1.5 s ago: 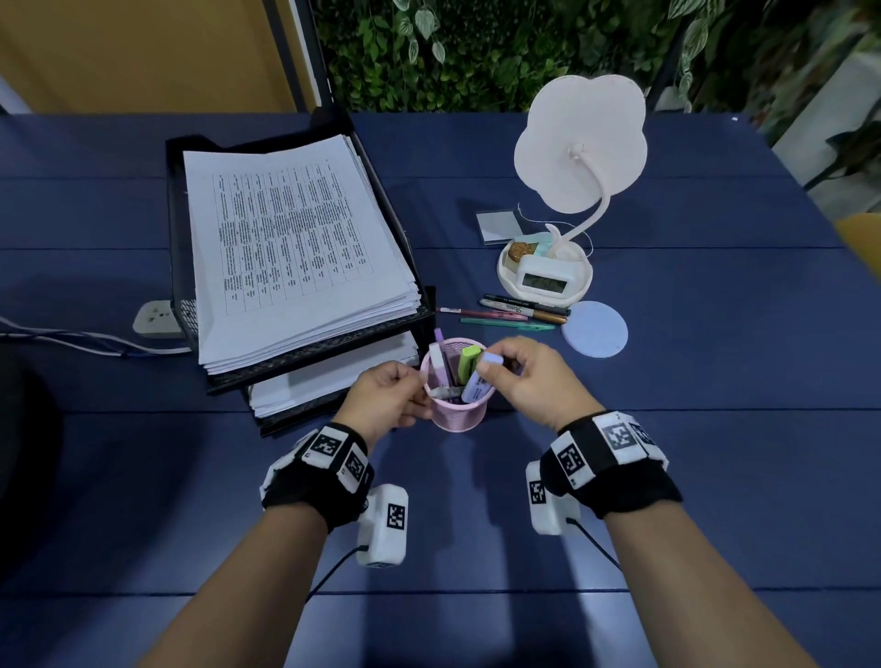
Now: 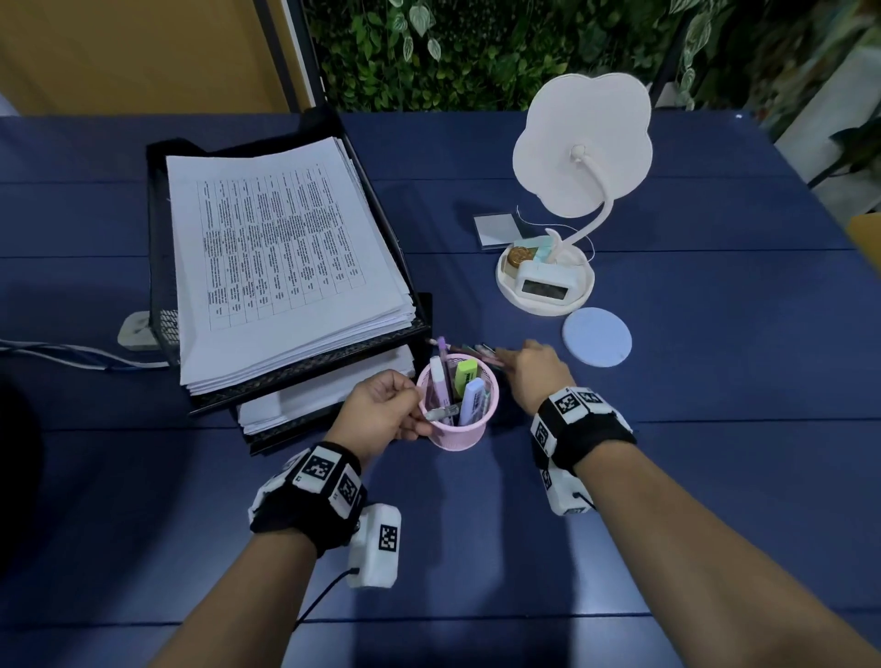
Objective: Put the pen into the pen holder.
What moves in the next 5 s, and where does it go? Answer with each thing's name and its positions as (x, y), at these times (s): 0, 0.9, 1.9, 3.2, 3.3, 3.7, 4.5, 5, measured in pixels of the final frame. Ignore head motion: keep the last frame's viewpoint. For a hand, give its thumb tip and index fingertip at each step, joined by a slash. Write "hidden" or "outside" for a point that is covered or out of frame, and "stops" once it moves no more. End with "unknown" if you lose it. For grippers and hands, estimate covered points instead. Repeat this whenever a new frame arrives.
pink pen holder cup: (457, 410) (444, 472) (443, 481) (443, 470) (443, 470) (441, 458) (447, 463) (451, 458)
pinkish-red pen: hidden (559, 365) (467, 497) (482, 461) stops
green pen: (505, 338) (505, 338) hidden (488, 440) (499, 461) (571, 422) (454, 544) (428, 556)
grey and copper pen: (485, 354) (511, 541) (511, 541) (511, 541) (511, 541) (511, 541) (513, 467) (514, 445)
left hand: (419, 390)/(415, 395) (405, 449)/(404, 442) (432, 482)/(432, 471) (406, 432)/(404, 434) (406, 432)/(407, 433) (404, 438)/(399, 432) (416, 440)/(411, 435) (416, 437)/(414, 434)
right hand: (511, 367)/(491, 349) (536, 401)/(521, 413) (482, 422)/(470, 438) (518, 463)/(517, 449) (514, 476)/(515, 455) (527, 413)/(535, 406) (477, 438)/(481, 450) (533, 448)/(531, 447)

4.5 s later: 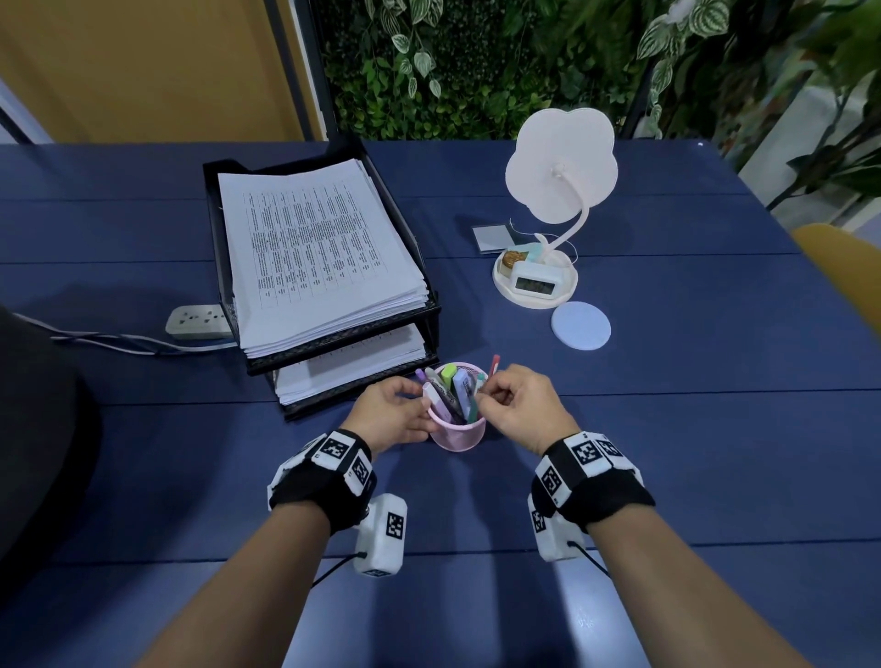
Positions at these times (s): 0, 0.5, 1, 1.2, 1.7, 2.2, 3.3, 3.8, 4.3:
pink pen holder cup: (457, 416) (460, 413) (461, 414) (461, 413) (461, 413) (461, 411) (460, 412) (459, 412) (479, 383)
lavender-blue highlighter: (463, 391) (463, 391) (463, 391) (463, 391) (463, 391) (463, 391) (463, 391) (463, 391) (491, 345)
pinkish-red pen: (491, 370) (491, 370) (491, 370) (491, 370) (491, 370) (491, 370) (491, 370) (491, 370) (507, 338)
green pen: (474, 404) (461, 383) (461, 383) (461, 383) (461, 383) (461, 383) (461, 383) (461, 383) (500, 345)
grey and copper pen: (511, 400) (511, 397) (550, 363) (534, 351) (491, 392) (488, 386) (488, 386) (488, 386) (512, 354)
black pen: (513, 385) (513, 385) (513, 385) (514, 388) (516, 395) (518, 402) (484, 400) (482, 397) (506, 366)
left hand: (430, 398)/(427, 393) (431, 396)/(429, 393) (431, 398)/(428, 395) (432, 398)/(429, 394) (432, 396)/(429, 393) (434, 394)/(430, 370) (440, 397)/(460, 374) (423, 386)/(426, 370) (427, 400)/(421, 374)
right hand: (481, 396)/(485, 406) (528, 413)/(527, 414) (531, 375)/(538, 369) (512, 355)/(517, 353) (524, 360)/(508, 378) (539, 428)/(544, 430) (496, 397)/(481, 364) (494, 394)/(481, 368) (513, 371)/(513, 364)

